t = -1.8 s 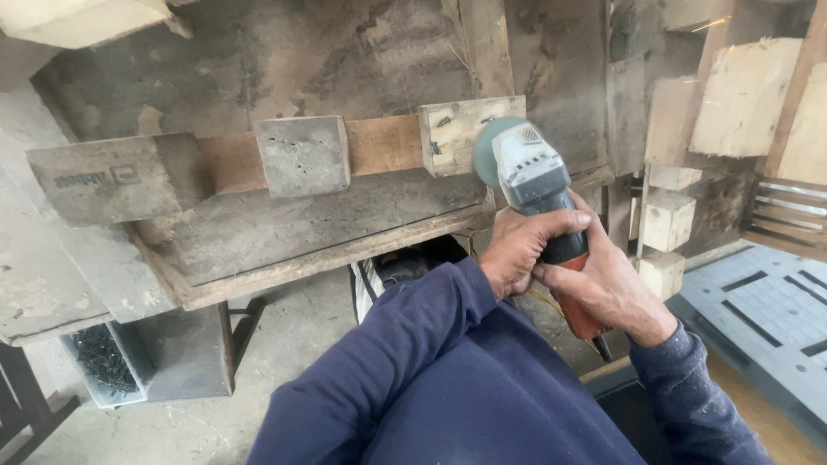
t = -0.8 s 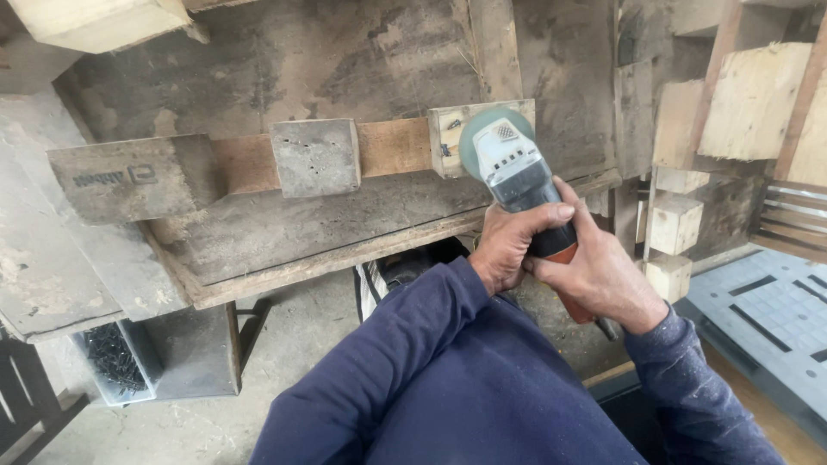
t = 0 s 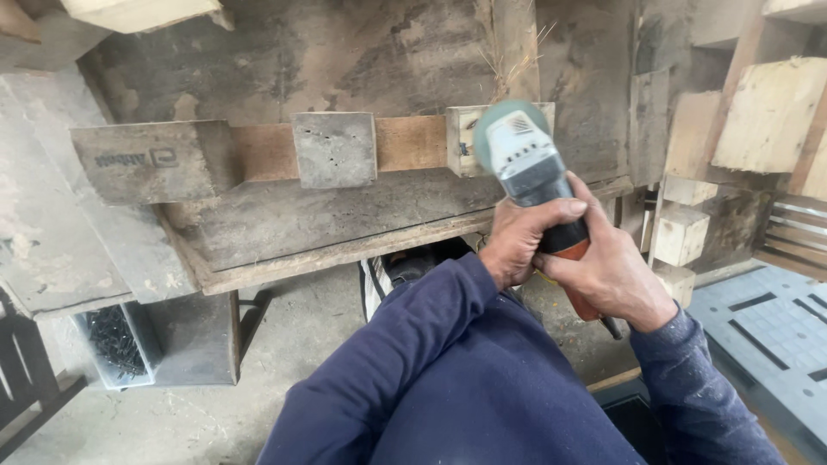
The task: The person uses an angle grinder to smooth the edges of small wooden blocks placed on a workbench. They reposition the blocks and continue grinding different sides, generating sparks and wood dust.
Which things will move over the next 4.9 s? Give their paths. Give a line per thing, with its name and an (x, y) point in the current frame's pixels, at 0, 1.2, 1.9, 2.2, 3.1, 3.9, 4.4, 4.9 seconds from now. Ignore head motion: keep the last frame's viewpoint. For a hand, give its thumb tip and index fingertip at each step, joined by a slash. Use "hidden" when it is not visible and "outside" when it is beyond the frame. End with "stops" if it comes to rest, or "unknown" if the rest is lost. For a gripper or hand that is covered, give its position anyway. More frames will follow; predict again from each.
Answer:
grey and orange angle grinder: (547, 200) (516, 226) (522, 243) (523, 244) (544, 276) (667, 127) (660, 90) (635, 82)
left hand: (574, 206)/(570, 188) (542, 232)/(541, 217) (547, 242)/(546, 230) (547, 241)/(547, 233) (567, 290)/(565, 282) (639, 232)/(619, 171) (644, 193)/(615, 140) (626, 186)/(598, 165)
right hand: (544, 260)/(580, 172) (515, 283)/(544, 196) (517, 294)/(542, 210) (511, 295)/(538, 212) (515, 332)/(555, 266) (647, 153)/(652, 121) (638, 112)/(630, 97) (622, 107)/(620, 79)

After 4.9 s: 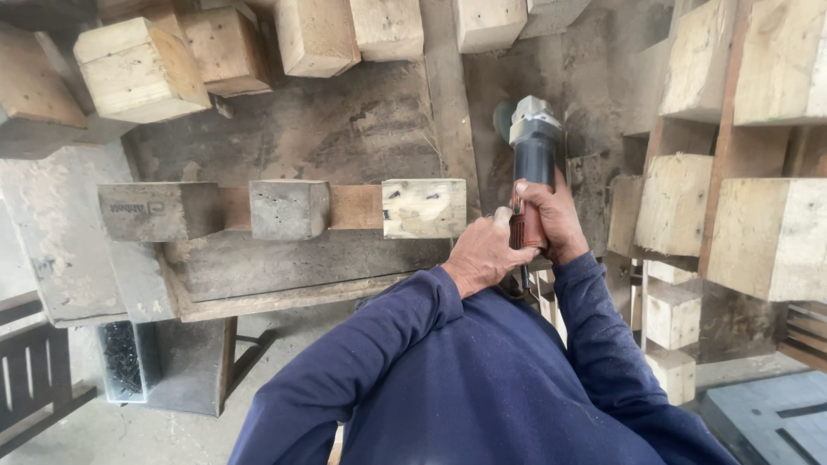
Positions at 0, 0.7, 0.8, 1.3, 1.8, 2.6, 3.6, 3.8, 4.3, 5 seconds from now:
grey and orange angle grinder: (534, 168) (514, 172) (515, 173) (512, 169) (514, 184) (527, 187) (522, 176) (517, 201) hidden hidden
wooden plank with three blocks: (287, 209) (287, 209) (287, 209) (287, 209) (287, 209) (296, 207) (261, 403) (260, 446) outside outside
left hand: (535, 257)/(515, 236) (516, 264)/(518, 241) (520, 272)/(529, 239) (529, 276)/(521, 242) (460, 247)/(462, 233) (298, 221)/(307, 163) (295, 389)/(217, 397) (288, 432)/(225, 454) outside outside
right hand: (522, 188)/(529, 164) (505, 195)/(519, 163) (503, 194)/(518, 162) (493, 191)/(516, 161) (499, 202)/(524, 174) (506, 208)/(543, 175) (522, 184)/(528, 141) (459, 187)/(455, 154) (332, 421)/(319, 407) (276, 448)/(267, 437)

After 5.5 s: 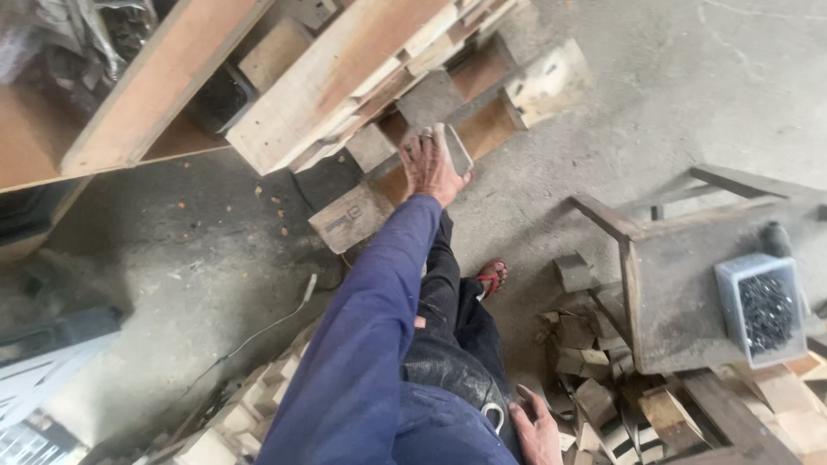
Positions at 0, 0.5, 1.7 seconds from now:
wooden plank with three blocks: (443, 158) (452, 101) (446, 102)
left hand: (472, 178)/(437, 124) (458, 125)/(444, 73) (384, 182)/(355, 136)
right hand: (512, 403)/(519, 383) (497, 353)/(509, 335) (518, 348)/(523, 335)

